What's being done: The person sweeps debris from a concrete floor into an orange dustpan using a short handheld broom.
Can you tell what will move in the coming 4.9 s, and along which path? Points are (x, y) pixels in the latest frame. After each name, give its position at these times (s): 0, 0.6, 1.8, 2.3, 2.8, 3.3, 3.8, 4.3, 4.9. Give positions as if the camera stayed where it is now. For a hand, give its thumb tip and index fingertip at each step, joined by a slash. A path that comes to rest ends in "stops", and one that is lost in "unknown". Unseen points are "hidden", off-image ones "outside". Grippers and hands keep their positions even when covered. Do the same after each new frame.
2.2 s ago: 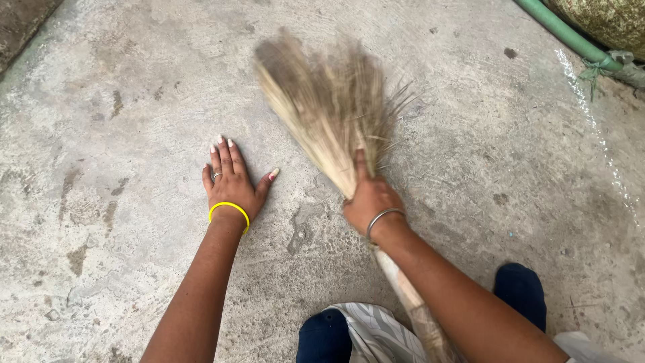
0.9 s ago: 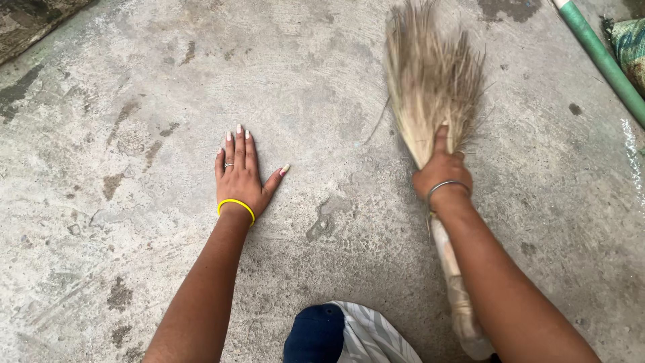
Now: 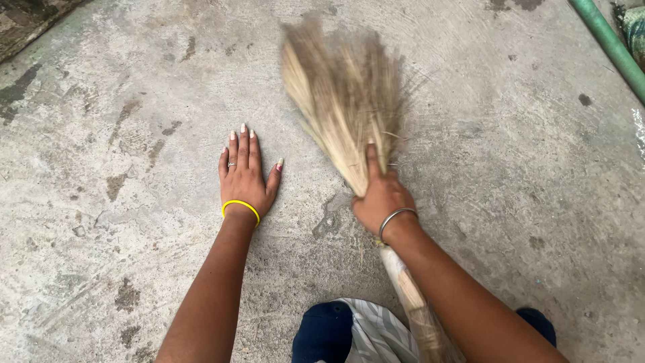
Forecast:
short straw broom with plastic-wrapped handle: (363, 176) (556, 209) (575, 257) (626, 300) outside (589, 284) (495, 302) (592, 260) (563, 272)
left hand: (278, 163)/(249, 132) (386, 145)/(374, 110) (642, 190)/(624, 134) (614, 255)/(611, 203) outside (589, 174)/(574, 111) (394, 260)/(384, 217) (357, 271)/(356, 222) (357, 344)/(345, 271)
right hand: (359, 202)/(378, 146) (536, 222)/(583, 188) (605, 305)/(578, 227) (628, 338)/(633, 274) outside (594, 304)/(577, 239) (504, 334)/(489, 269) (569, 265)/(595, 214) (550, 301)/(569, 242)

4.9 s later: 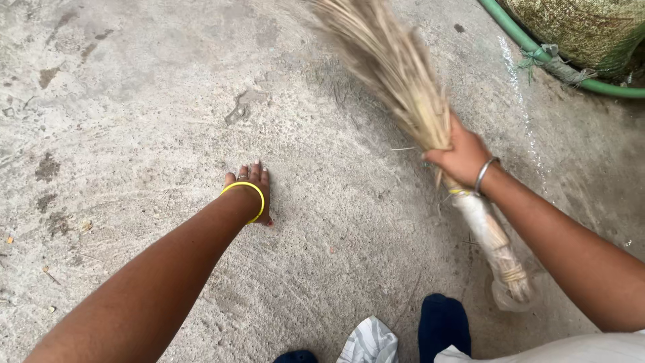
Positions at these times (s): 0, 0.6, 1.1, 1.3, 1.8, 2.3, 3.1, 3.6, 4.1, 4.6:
short straw broom with plastic-wrapped handle: (433, 136) (377, 196) (447, 191) (391, 197) (433, 185) (446, 144) (331, 166) (285, 213) (259, 190) (188, 195)
left hand: (272, 226)/(264, 165) (280, 225)/(273, 167) (287, 217)/(287, 164) (291, 223)/(291, 170) (279, 224)/(282, 172) (291, 224)/(293, 172) (352, 154)/(307, 142) (305, 200)/(285, 161) (284, 154)/(250, 129) (209, 177)/(171, 143)
right hand: (425, 160)/(438, 112) (380, 220)/(366, 168) (448, 209)/(449, 160) (394, 219)/(384, 163) (430, 197)/(433, 147) (437, 158)/(459, 105) (347, 227)/(353, 161) (377, 180)/(359, 154) (368, 182)/(365, 168) (369, 191)/(363, 176)

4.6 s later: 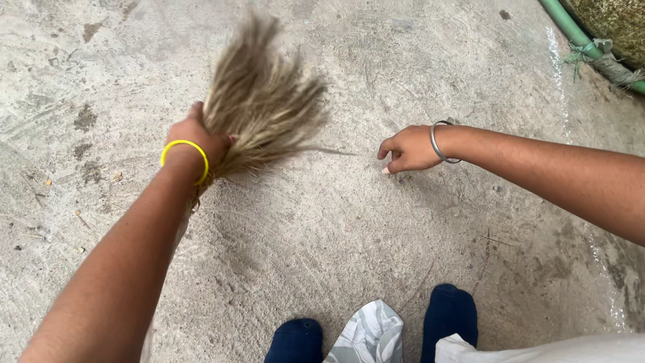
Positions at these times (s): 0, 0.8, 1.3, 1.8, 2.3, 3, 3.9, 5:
short straw broom with plastic-wrapped handle: (212, 156) (182, 154) (200, 184) (250, 215) (178, 170) (301, 139) (157, 54) (147, 73)
left hand: (234, 140)/(200, 104) (198, 111)/(155, 86) (220, 167)/(185, 135) (278, 197)/(254, 150) (172, 128)/(122, 116) (176, 173)/(140, 154) (164, 175)/(126, 161) (160, 173)/(127, 163)
right hand: (390, 172)/(384, 158) (389, 167)/(373, 121) (409, 184)/(379, 130) (401, 176)/(379, 130) (295, 181)/(294, 138) (281, 149)/(318, 117) (182, 88)/(168, 17) (170, 91)/(141, 37)

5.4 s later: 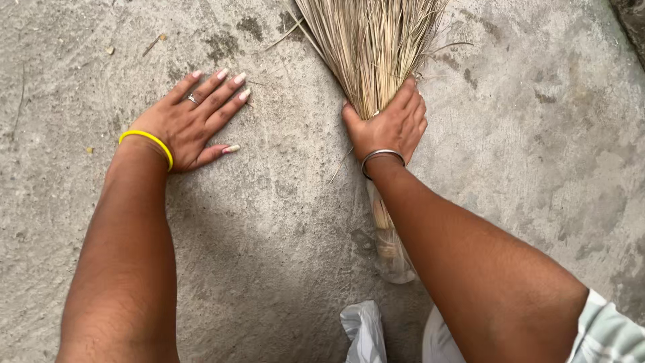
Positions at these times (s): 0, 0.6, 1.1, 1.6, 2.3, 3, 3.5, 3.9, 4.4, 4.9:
short straw broom with plastic-wrapped handle: (375, 91) (417, 92) (269, 289) outside outside outside outside (136, 332) outside outside
left hand: (233, 144)/(244, 90) (225, 244)/(207, 195) outside/(50, 335) outside outside outside outside outside outside outside
right hand: (349, 108)/(413, 76) (387, 87)/(430, 63) (172, 311)/(173, 240) outside outside outside outside (98, 336)/(115, 317) outside outside

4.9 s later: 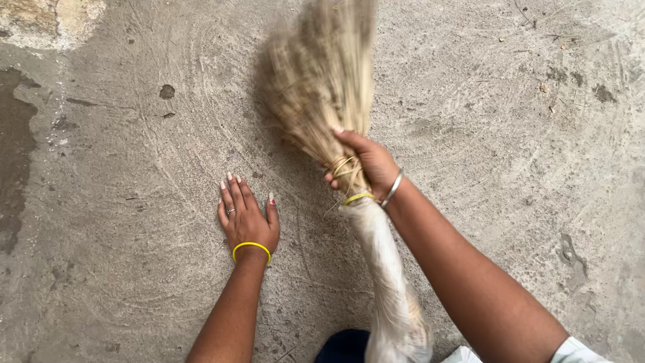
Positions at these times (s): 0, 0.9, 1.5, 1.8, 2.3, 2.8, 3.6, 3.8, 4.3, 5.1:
short straw broom with plastic-wrapped handle: (343, 161) (354, 199) (311, 239) (382, 141) (315, 186) (265, 187) (208, 258) (246, 205) (227, 265) (246, 263)
left hand: (269, 201)/(237, 178) (268, 199)/(238, 178) (217, 208)/(187, 191) (218, 207)/(187, 190) (221, 207)/(189, 192) (196, 211)/(165, 195) (187, 262)/(156, 257) (183, 264)/(155, 258) (194, 261)/(149, 255) (161, 289)/(120, 290)
right hand: (337, 134)/(330, 146) (349, 178)/(341, 187) (304, 210)/(301, 224) (384, 114)/(379, 124) (310, 168)/(313, 183) (259, 167)/(257, 190) (195, 237)/(202, 254) (239, 186)/(236, 194) (212, 243)/(215, 258) (228, 251)/(234, 262)

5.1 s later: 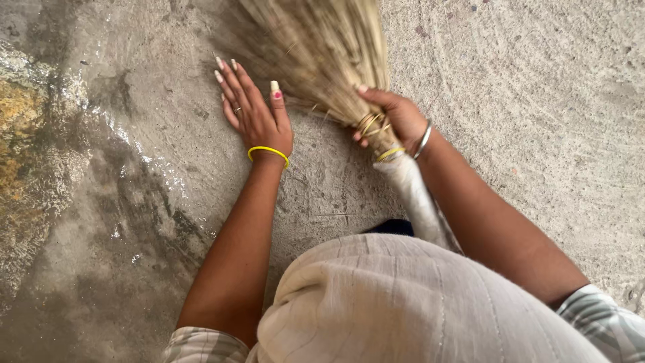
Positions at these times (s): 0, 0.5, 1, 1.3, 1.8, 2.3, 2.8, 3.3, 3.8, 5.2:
short straw broom with plastic-wrapped handle: (365, 113) (339, 119) (438, 62) (337, 116) (386, 94) (480, 45) (393, 79) (347, 108) (482, 38) (498, 29)
left hand: (272, 86)/(232, 62) (263, 83)/(213, 64) (268, 82)/(219, 64) (260, 80)/(214, 69) (267, 82)/(223, 63) (274, 80)/(230, 61) (259, 50)/(224, 20) (258, 55)/(235, 26) stops
right hand: (360, 89)/(350, 105) (338, 103)/(330, 120) (450, 13)/(424, 26) (344, 102)/(331, 119) (393, 63)/(377, 74) outside/(471, 2) (393, 46)/(379, 61) (339, 80)/(333, 96) outside outside

